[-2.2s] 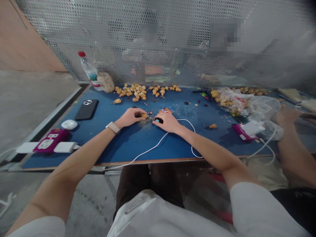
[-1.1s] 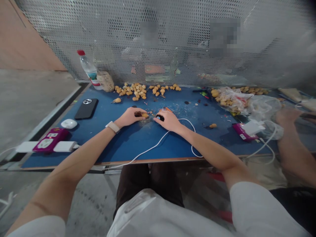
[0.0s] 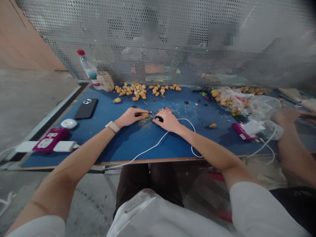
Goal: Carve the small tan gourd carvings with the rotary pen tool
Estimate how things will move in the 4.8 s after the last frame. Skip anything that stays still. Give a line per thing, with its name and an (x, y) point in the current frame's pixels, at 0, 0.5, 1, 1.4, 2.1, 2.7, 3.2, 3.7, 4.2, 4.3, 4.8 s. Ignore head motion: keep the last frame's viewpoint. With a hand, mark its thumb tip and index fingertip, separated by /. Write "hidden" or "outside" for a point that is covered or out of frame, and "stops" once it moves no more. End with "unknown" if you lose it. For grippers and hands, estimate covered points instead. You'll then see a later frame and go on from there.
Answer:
left hand: (147, 118)/(148, 112) (146, 118)/(148, 112) (147, 115)/(147, 112) (147, 115)/(147, 112) (143, 111)/(146, 117) stops

